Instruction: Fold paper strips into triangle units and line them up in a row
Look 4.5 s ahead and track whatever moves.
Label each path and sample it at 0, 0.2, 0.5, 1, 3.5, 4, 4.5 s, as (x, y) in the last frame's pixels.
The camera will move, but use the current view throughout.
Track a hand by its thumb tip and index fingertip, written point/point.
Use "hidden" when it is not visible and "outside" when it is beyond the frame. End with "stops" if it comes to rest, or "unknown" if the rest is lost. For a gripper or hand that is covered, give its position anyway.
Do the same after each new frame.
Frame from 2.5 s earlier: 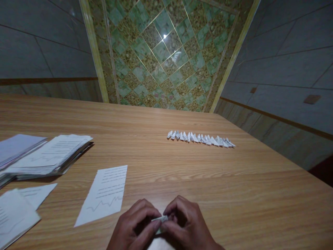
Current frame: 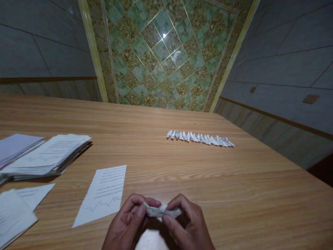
small folded white paper unit: (162, 211) (163, 211) (159, 213) (159, 210) (239, 154) stops
right hand: (165, 216)/(168, 217) (166, 215)/(170, 216) (161, 218)/(168, 216) (164, 212)/(171, 210) (244, 155)/(247, 154) (245, 154)/(247, 153) (229, 159)/(227, 159)

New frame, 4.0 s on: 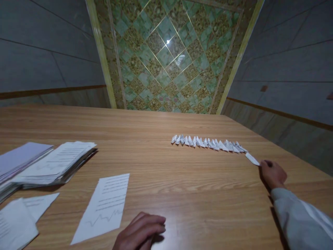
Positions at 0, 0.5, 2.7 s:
printed paper strip with zigzag line: (105, 206) (105, 206) (158, 235)
right hand: (260, 160)/(262, 159) (242, 167)/(239, 168) (171, 231)/(178, 243)

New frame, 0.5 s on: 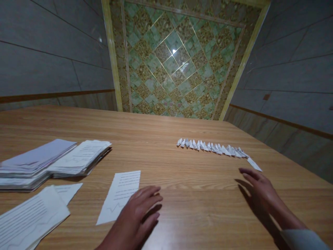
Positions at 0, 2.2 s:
printed paper strip with zigzag line: (120, 195) (167, 226)
left hand: (154, 213)/(162, 201) (157, 236)/(164, 205)
right hand: (243, 171)/(241, 171) (179, 224)/(185, 233)

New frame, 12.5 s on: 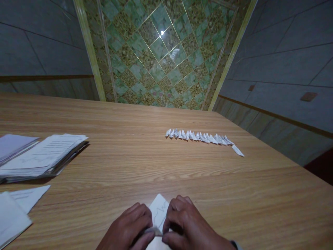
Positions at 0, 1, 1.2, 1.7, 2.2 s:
left hand: (154, 231)/(152, 239) (149, 222)/(145, 230) (149, 223)/(144, 229) (158, 244)/(148, 238) (151, 216)/(151, 216)
right hand: (163, 242)/(163, 236) (161, 230)/(164, 231) (161, 228)/(164, 229) (162, 235)/(161, 231) (168, 218)/(171, 224)

